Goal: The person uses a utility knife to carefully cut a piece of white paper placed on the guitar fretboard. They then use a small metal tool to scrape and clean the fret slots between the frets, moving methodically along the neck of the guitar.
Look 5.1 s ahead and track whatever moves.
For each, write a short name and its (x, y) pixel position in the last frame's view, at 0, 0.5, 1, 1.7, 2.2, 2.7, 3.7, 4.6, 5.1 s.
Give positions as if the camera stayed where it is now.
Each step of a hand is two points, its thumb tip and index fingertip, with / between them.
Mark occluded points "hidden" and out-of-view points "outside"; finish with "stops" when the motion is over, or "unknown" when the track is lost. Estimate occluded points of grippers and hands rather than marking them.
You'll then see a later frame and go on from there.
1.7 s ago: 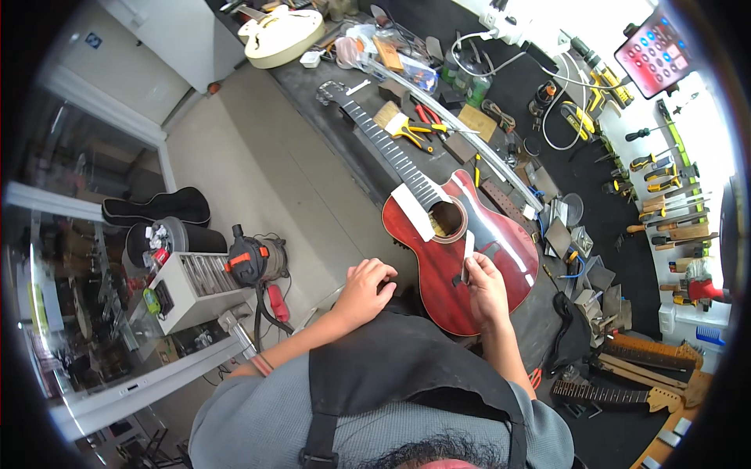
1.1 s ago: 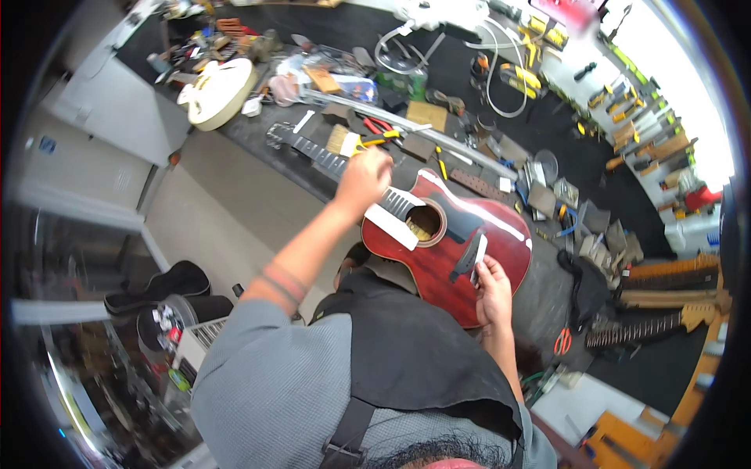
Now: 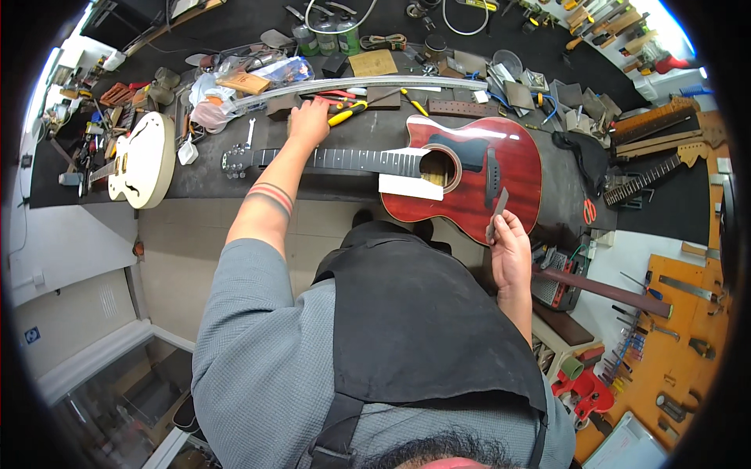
flat metal utility knife blade: (499, 211) (501, 181) (491, 188) (502, 212) (495, 208) (506, 213) (492, 209) (476, 243) (487, 234)
paintbrush with orange and black handle: (307, 113) (258, 168) (225, 180) (320, 134) (383, 160) (375, 169) (244, 145) (281, 128) (281, 128)
left hand: (321, 118)/(323, 110) (254, 163)/(252, 164) (216, 170)/(216, 174) (326, 134)/(318, 137) (387, 153)/(378, 149) (377, 150)/(370, 153) (251, 139)/(247, 146) (350, 130)/(344, 112) (355, 112)/(352, 101)
right hand: (500, 217)/(498, 211) (502, 186)/(499, 180) (491, 195)/(487, 188) (503, 217)/(501, 213) (498, 213)/(494, 208) (507, 219)/(504, 213) (493, 212)/(490, 208) (475, 249)/(473, 246) (488, 238)/(485, 238)

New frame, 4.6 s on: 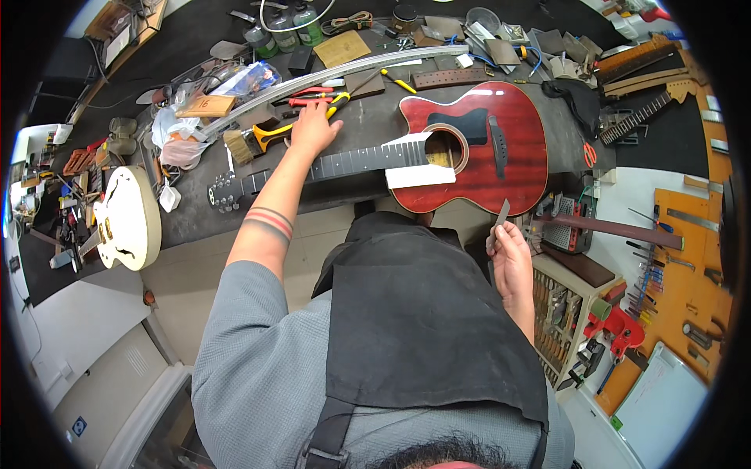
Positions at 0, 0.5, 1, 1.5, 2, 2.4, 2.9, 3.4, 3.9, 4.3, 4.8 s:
flat metal utility knife blade: (500, 220) (510, 209) (450, 176) (435, 196) (427, 199) (425, 201) (426, 201) (426, 200) (427, 200) (428, 199) (421, 203)
thin metal file with yellow and black handle: (349, 96) (348, 87) (353, 177) (408, 222) (409, 218) (409, 216) (409, 215) (408, 211) (408, 210) (408, 198) (405, 217)
left hand: (336, 124)/(324, 106) (336, 104)/(330, 93) (360, 212)/(342, 197) (418, 253)/(400, 233) (424, 248)/(406, 227) (423, 247)/(406, 225) (424, 244)/(407, 222) (423, 241)/(406, 218) (424, 240)/(405, 218) (421, 229)/(403, 205) (419, 247)/(401, 224)
right hand: (500, 226)/(497, 223) (512, 213)/(508, 214) (460, 181)/(461, 175) (439, 196)/(437, 187) (433, 197)/(431, 190) (433, 198)/(431, 191) (433, 197)/(431, 190) (433, 196)/(431, 190) (432, 196)/(432, 190) (433, 196)/(431, 188) (429, 200)/(426, 192)

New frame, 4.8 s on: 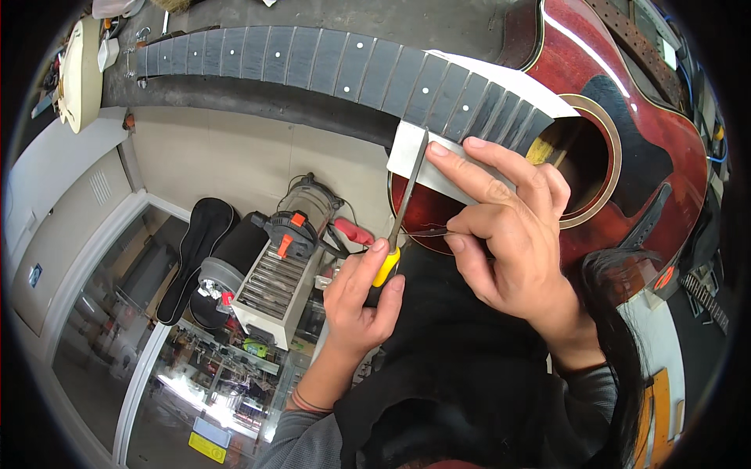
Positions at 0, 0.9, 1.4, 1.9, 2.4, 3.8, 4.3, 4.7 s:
flat metal utility knife blade: (442, 232) (445, 236) (446, 236) (531, 211) (581, 148) (482, 183) stops
thin metal file with yellow and black handle: (400, 215) (397, 212) (401, 207) (378, 212) (396, 219) (404, 197) (407, 192) (418, 172)
left hand: (395, 273)/(380, 235) (390, 276)/(376, 237) (394, 273)/(377, 234) (384, 274)/(363, 236) (392, 282)/(374, 244) (396, 263)/(384, 223) (401, 262)/(387, 216) (406, 253)/(393, 200)
right hand: (462, 229)/(466, 226) (462, 225)/(469, 224) (460, 224)/(470, 223) (536, 207)/(541, 191) (584, 176)/(588, 147) (455, 235)/(464, 183) (457, 236)/(464, 188) (448, 241)/(464, 186)

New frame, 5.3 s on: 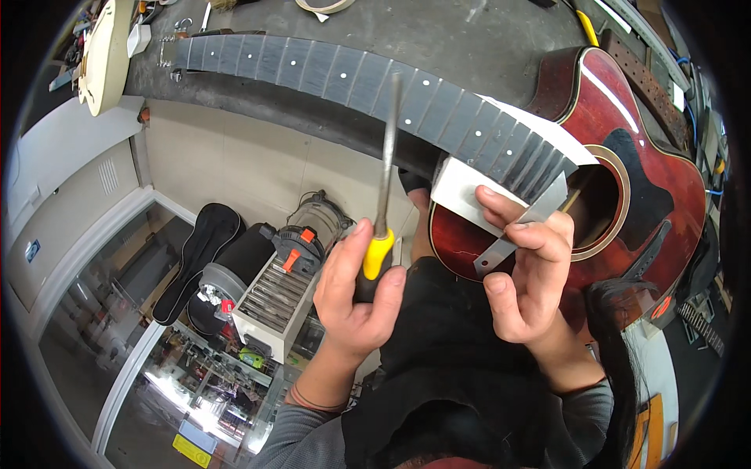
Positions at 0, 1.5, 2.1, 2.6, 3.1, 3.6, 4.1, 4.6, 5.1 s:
flat metal utility knife blade: (522, 224) (444, 189) (444, 190) (445, 190) (446, 191) (449, 191) (451, 191) (463, 196) (462, 195)
thin metal file with yellow and black handle: (385, 193) (389, 210) (391, 206) (391, 199) (392, 196) (399, 181) (404, 172) (349, 176) (350, 191)
left hand: (390, 271)/(358, 222) (377, 268)/(362, 226) (380, 268)/(365, 223) (380, 266)/(366, 218) (379, 265)/(365, 215) (383, 259)/(370, 203) (389, 253)/(375, 195) (357, 254)/(327, 209) (354, 253)/(325, 209)
right hand: (483, 271)/(509, 225) (409, 252)/(412, 190) (408, 251)/(413, 189) (408, 251)/(414, 189) (413, 249)/(415, 189) (415, 248)/(419, 190) (416, 247)/(421, 190) (426, 248)/(435, 199) (430, 248)/(442, 198)

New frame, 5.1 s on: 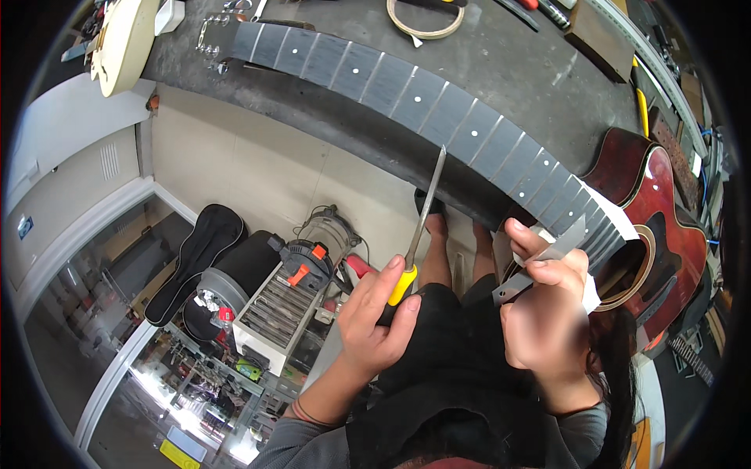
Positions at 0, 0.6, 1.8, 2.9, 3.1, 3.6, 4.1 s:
flat metal utility knife blade: (541, 260) (503, 231) (499, 230) (495, 234) (495, 235) (496, 234) (538, 271)
thin metal file with yellow and black handle: (418, 234) (434, 244) (443, 226) (442, 221) (446, 215) (452, 202) (411, 233)
left hand: (411, 295)/(396, 254) (413, 301)/(410, 263) (409, 297)/(410, 251) (405, 294)/(406, 240) (406, 292)/(408, 236) (409, 277)/(408, 217) (398, 296)/(372, 240)
right hand: (502, 302)/(528, 264) (460, 295)/(480, 234) (458, 295)/(480, 236) (458, 295)/(479, 238) (460, 297)/(480, 239) (460, 298)/(480, 240) (512, 321)/(529, 281)

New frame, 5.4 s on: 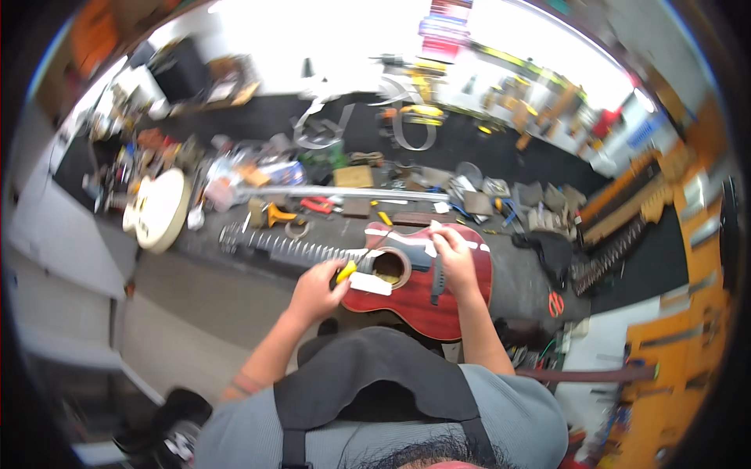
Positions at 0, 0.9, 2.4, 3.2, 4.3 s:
flat metal utility knife blade: (433, 237) (433, 335) (438, 310) (436, 309) (421, 303)
paintbrush with orange and black handle: (273, 215) (273, 215) (351, 254) (320, 252) (257, 246)
thin metal file with yellow and black handle: (358, 260) (353, 214) (325, 209) stops
left hand: (349, 281)/(343, 266) (347, 218)/(346, 213) (345, 251)/(346, 248) (309, 240)/(312, 246) (249, 242)/(251, 240)
right hand: (434, 237)/(426, 236) (435, 334)/(432, 329) (440, 309)/(436, 306) (438, 308)/(434, 306) (421, 303)/(417, 301)

